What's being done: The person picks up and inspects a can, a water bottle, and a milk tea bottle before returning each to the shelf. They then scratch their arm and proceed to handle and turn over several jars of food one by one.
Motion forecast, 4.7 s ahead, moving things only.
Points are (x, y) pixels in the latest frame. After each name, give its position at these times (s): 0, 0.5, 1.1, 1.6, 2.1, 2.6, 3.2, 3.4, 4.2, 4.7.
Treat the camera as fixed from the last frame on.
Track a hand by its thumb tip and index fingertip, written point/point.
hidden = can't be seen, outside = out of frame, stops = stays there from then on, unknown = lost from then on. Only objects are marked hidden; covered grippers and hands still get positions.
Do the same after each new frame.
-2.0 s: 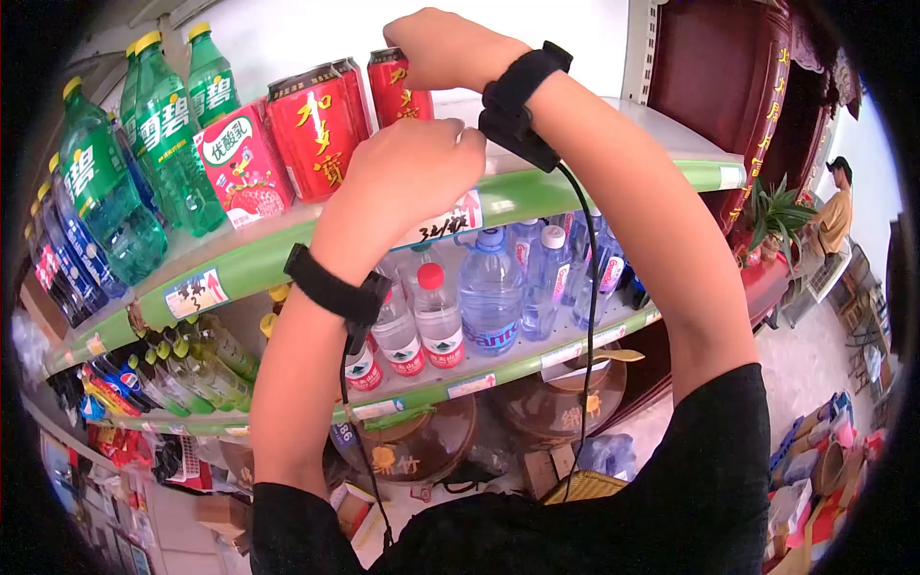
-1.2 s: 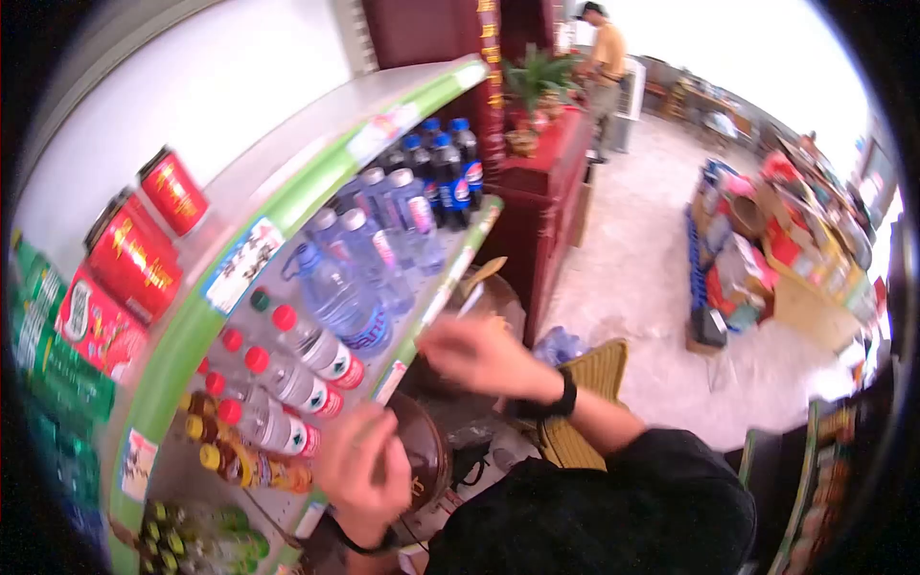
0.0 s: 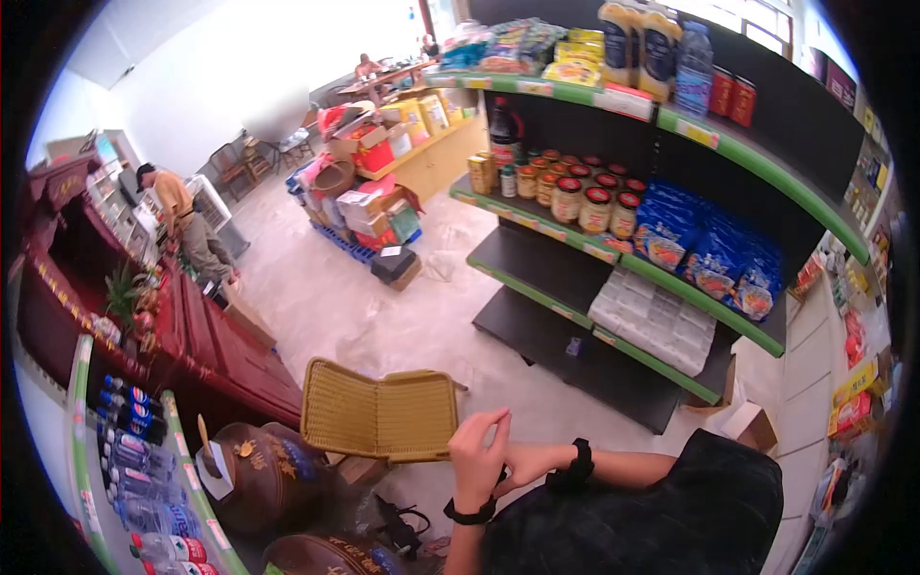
red herbal tea can: (742, 102) (742, 102) (742, 102) (742, 102) (748, 106) (756, 108) (763, 107) (755, 134) (503, 317) (500, 416)
left hand: (506, 421)/(503, 413) (662, 375)/(660, 371) (676, 290)/(680, 287) (755, 99)/(757, 82) (759, 112)/(749, 89) (758, 110)/(756, 91) (770, 114)/(761, 91) (749, 148)/(746, 110) (526, 327)/(473, 314) (519, 414)/(460, 432)
right hand: (494, 500)/(477, 483) (618, 429)/(604, 421) (649, 315)/(645, 303) (760, 110)/(758, 97) (756, 122)/(760, 111) (755, 123)/(763, 119) (760, 115)/(776, 105) (764, 145)/(778, 130) (518, 322)/(503, 293) (508, 401)/(480, 394)

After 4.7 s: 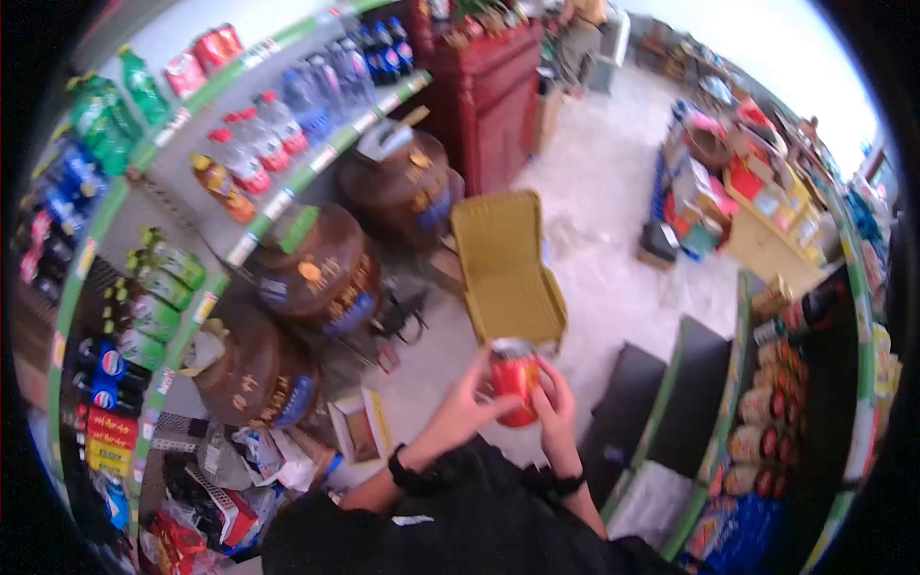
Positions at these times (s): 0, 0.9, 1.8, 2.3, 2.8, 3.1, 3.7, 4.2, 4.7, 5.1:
red herbal tea can: (513, 382) (291, 258) (262, 14) (237, 29) (234, 35) stops
left hand: (517, 401)/(491, 344) (294, 277)/(284, 246) (270, 49)/(259, 30) (269, 40)/(256, 30) (265, 36)/(259, 40) (272, 71)/(273, 58) (353, 300)/(361, 298) (453, 372)/(467, 369) outside unknown
right hand: (532, 388)/(536, 358) (305, 280)/(311, 245) (267, 34)/(272, 7) (241, 37)/(239, 36) (239, 42)/(242, 37) (289, 34)/(286, 29) (383, 280)/(388, 277) (470, 396)/(482, 387) outside unknown

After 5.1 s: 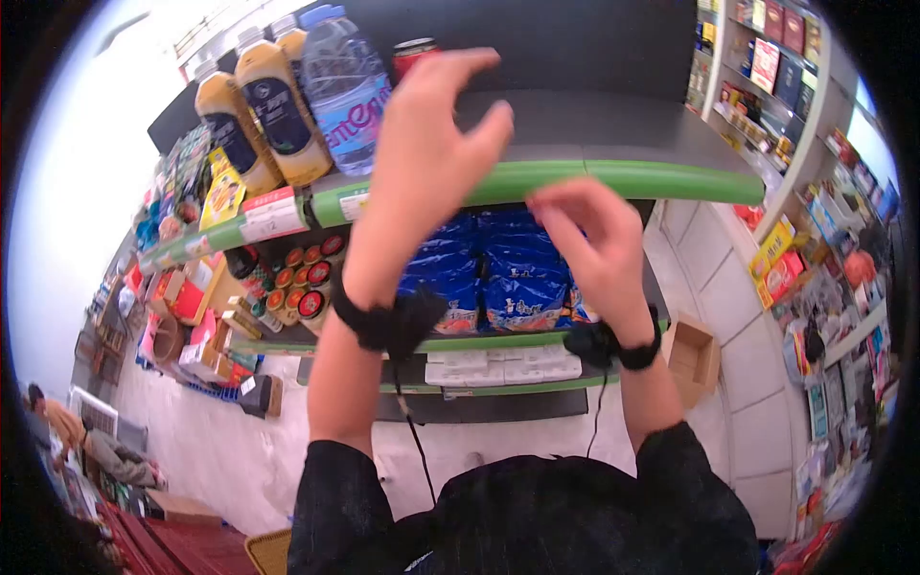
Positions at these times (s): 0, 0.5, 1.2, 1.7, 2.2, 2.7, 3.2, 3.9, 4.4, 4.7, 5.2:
red herbal tea can: (415, 66) (421, 73) (468, 74) (477, 363) (438, 533) outside outside hidden hidden hidden hidden
left hand: (499, 111)/(487, 59) (450, 78)/(420, 54) (495, 86)/(462, 71) (475, 411)/(453, 357) (465, 555)/(407, 543) outside unknown
right hand: (544, 213)/(535, 199) (471, 122)/(476, 104) (453, 105)/(493, 56) (454, 407)/(451, 344) (451, 552)/(439, 535) outside outside unknown

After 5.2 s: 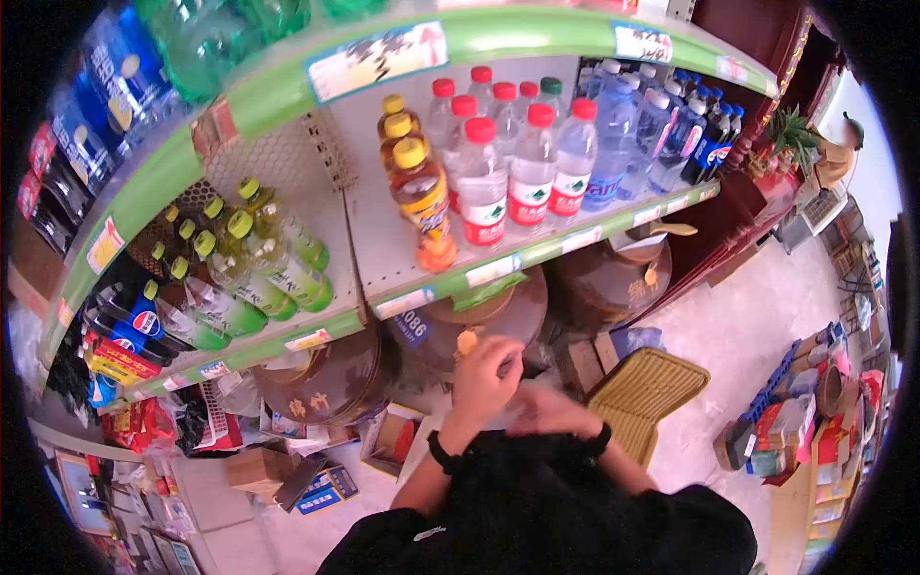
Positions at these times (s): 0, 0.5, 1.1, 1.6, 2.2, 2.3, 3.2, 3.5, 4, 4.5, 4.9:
left hand: (517, 356)/(518, 346) (542, 463)/(547, 459) outside outside outside outside unknown
right hand: (511, 431)/(500, 400) (453, 524)/(457, 498) outside outside outside outside unknown

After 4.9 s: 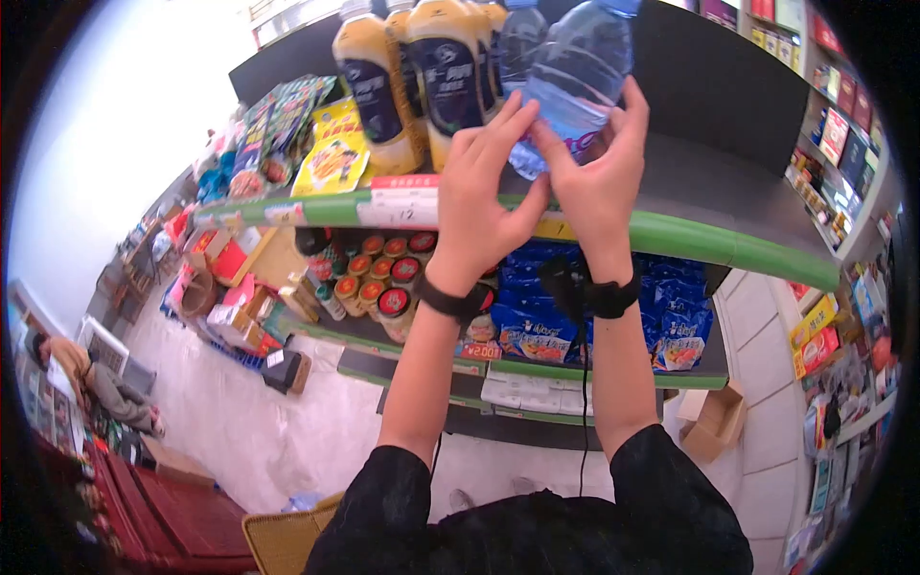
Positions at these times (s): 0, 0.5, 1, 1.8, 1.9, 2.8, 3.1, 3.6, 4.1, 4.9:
Ganten water bottle: (575, 86) (550, 296) (405, 558) outside hidden hidden hidden hidden hidden hidden
left hand: (538, 182)/(530, 106) (495, 387)/(442, 345) (445, 564)/(383, 550) outside outside unknown
right hand: (536, 122)/(615, 72) (495, 355)/(569, 215) outside/(384, 548) outside outside unknown

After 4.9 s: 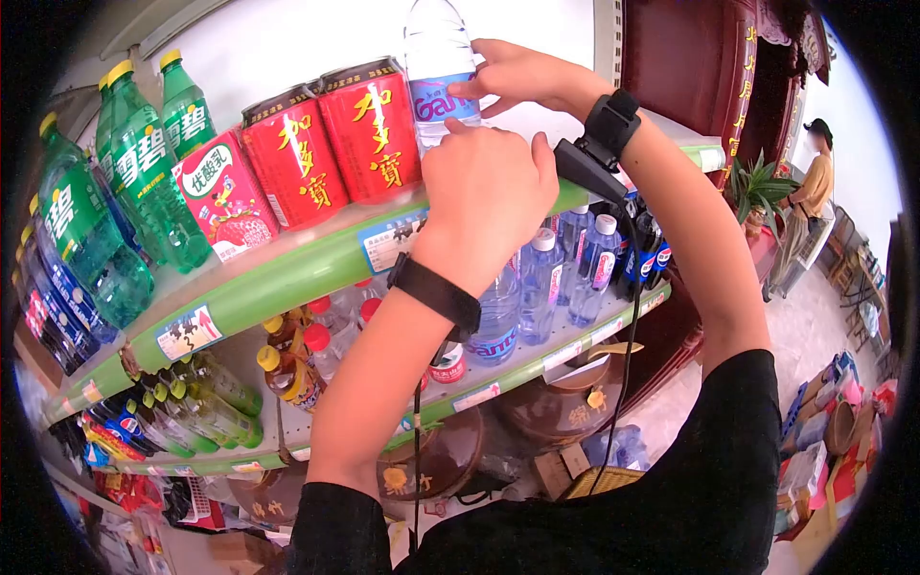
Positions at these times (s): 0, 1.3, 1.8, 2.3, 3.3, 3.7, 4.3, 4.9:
Ganten water bottle: (441, 79) (462, 59) hidden hidden hidden hidden hidden hidden
left hand: (540, 144)/(501, 169) (416, 559)/(425, 550) outside unknown
right hand: (442, 93)/(455, 62) outside outside unknown

